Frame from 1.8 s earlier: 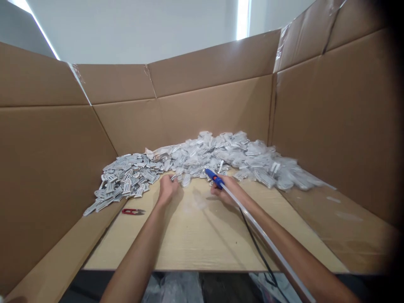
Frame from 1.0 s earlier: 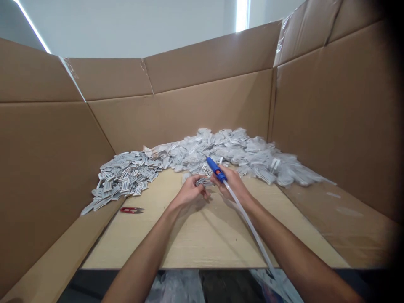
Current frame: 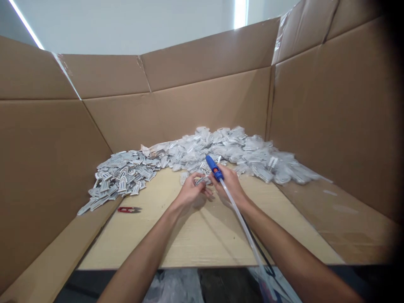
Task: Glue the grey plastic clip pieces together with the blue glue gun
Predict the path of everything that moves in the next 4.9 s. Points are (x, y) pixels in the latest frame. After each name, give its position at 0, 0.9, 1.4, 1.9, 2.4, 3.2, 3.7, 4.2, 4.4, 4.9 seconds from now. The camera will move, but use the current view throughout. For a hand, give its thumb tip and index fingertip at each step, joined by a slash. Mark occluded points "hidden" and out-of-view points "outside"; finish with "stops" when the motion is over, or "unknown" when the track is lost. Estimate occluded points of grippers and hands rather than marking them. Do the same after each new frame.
blue glue gun: (214, 167) (214, 167) (213, 171) (212, 173) (212, 175) (226, 164) (225, 164) (220, 165) (219, 168) (214, 173)
grey plastic clip piece: (201, 180) (194, 173) (192, 174) (191, 174) (191, 174) (207, 181) (210, 184) (186, 174) (186, 174) (196, 178)
left hand: (212, 178)/(206, 177) (203, 175)/(197, 177) (202, 176)/(198, 174) (203, 178)/(199, 175) (201, 179)/(198, 175) (210, 188)/(208, 189) (212, 188)/(208, 191) (194, 172)/(190, 175) (194, 171)/(190, 173) (198, 173)/(195, 176)
right hand: (213, 176)/(215, 177) (209, 173)/(213, 176) (206, 173)/(209, 183) (205, 175)/(210, 184) (205, 179)/(211, 187) (217, 159)/(213, 170) (216, 160)/(215, 173) (211, 167)/(213, 174) (211, 167)/(210, 179) (207, 173)/(213, 189)

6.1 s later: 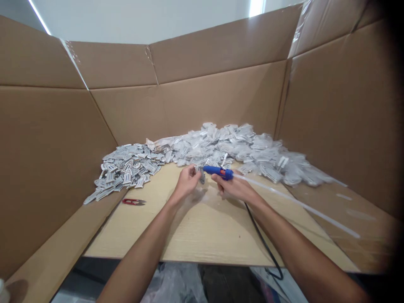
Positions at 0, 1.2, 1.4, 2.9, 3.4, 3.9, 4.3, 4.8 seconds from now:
blue glue gun: (218, 172) (227, 164) (229, 163) (230, 166) (232, 163) (238, 161) (234, 172) (224, 179)
grey plastic clip piece: (200, 174) (210, 186) (212, 191) hidden hidden hidden hidden hidden
grey plastic clip piece: hidden hidden hidden hidden hidden hidden (216, 165) (196, 170)
left hand: (202, 172)/(199, 175) (217, 183)/(212, 191) (219, 190)/(211, 197) unknown
right hand: (211, 174)/(219, 188) (218, 162)/(220, 177) (220, 158)/(220, 171) (219, 164)/(223, 172) (220, 161)/(224, 174) (227, 159)/(229, 171) (232, 186)/(236, 185) (228, 192)/(228, 186)

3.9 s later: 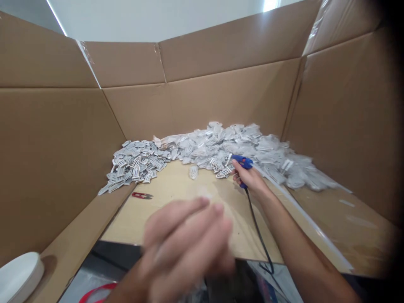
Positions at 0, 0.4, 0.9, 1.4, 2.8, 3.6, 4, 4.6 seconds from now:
blue glue gun: (242, 162) (238, 173) (228, 179) (229, 174) (224, 169) (223, 169) (223, 170) (220, 173)
grey plastic clip piece: hidden (221, 165) (201, 169) (206, 172) (210, 176) (206, 171) stops
left hand: (225, 213)/(235, 201) (225, 178)/(225, 176) (203, 170)/(203, 174) (209, 171)/(208, 174) (220, 178)/(215, 180) (215, 176)/(211, 169) stops
right hand: (232, 160)/(233, 171) (236, 186)/(239, 185) (231, 191)/(231, 185) (227, 187)/(227, 185) (221, 178)/(221, 174) (218, 170)/(218, 180) (217, 171)/(221, 182) (215, 177)/(218, 183)

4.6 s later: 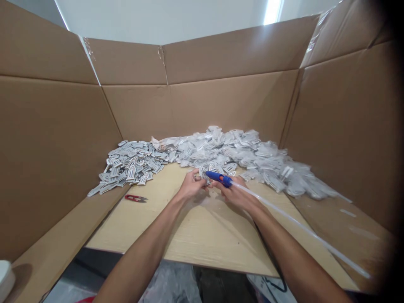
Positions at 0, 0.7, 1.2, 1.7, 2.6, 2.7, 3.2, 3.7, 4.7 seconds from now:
blue glue gun: (219, 178) (225, 171) (242, 164) (234, 167) (239, 165) (244, 165) (251, 164) stops
grey plastic clip piece: (203, 176) (208, 175) (222, 190) (219, 183) (221, 184) (223, 181) (226, 175) (226, 173) (222, 171)
left hand: (212, 182)/(210, 174) (212, 181)/(213, 178) (227, 196)/(222, 202) (222, 190)/(217, 196) unknown
right hand: (213, 181)/(216, 188) (217, 175)/(222, 179) (232, 160)/(225, 171) (223, 165)/(225, 176) (223, 169)/(233, 178) (227, 167)/(236, 176) (233, 163)/(243, 170) (231, 166)/(241, 171) (230, 165)/(240, 170)

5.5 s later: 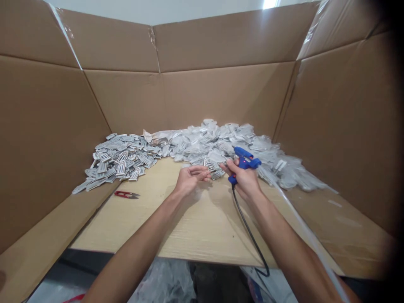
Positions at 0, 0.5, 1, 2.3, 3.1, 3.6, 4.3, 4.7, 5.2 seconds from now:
blue glue gun: (246, 159) (250, 159) (250, 159) (229, 160) (219, 169) (217, 170) (222, 166) (229, 161) (230, 162)
grey plastic clip piece: (217, 166) (217, 167) (217, 168) (194, 166) (192, 163) (192, 163) (191, 163) (197, 164) (202, 167)
left hand: (212, 172)/(208, 170) (212, 170)/(209, 168) (212, 169)/(209, 168) (206, 167)/(198, 163) (198, 164)/(193, 160) (199, 165)/(196, 162) (199, 162)/(194, 160) (204, 164)/(200, 162) (210, 167)/(206, 166)
right hand: (225, 160)/(235, 164) (229, 158)/(239, 163) (229, 158)/(240, 163) (221, 160)/(218, 171) (211, 168)/(216, 185) (209, 170)/(216, 186) (213, 165)/(219, 179) (213, 167)/(220, 175) (214, 165)/(218, 173)

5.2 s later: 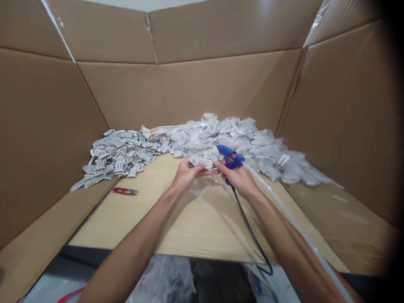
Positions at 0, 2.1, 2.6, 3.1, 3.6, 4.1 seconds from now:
blue glue gun: (230, 157) (231, 160) (221, 165) (226, 164) (219, 169) (217, 170)
grey plastic clip piece: (201, 162) hidden (107, 131) stops
pale grey plastic clip piece: hidden (184, 166) (186, 163) (172, 165) stops
grey plastic clip piece: hidden hidden hidden hidden (203, 166) (190, 162)
right hand: (214, 160)/(218, 168) (217, 157)/(220, 163) (214, 173)/(217, 173) (228, 172)/(224, 167) (214, 180)/(214, 177) (215, 182)/(216, 179)

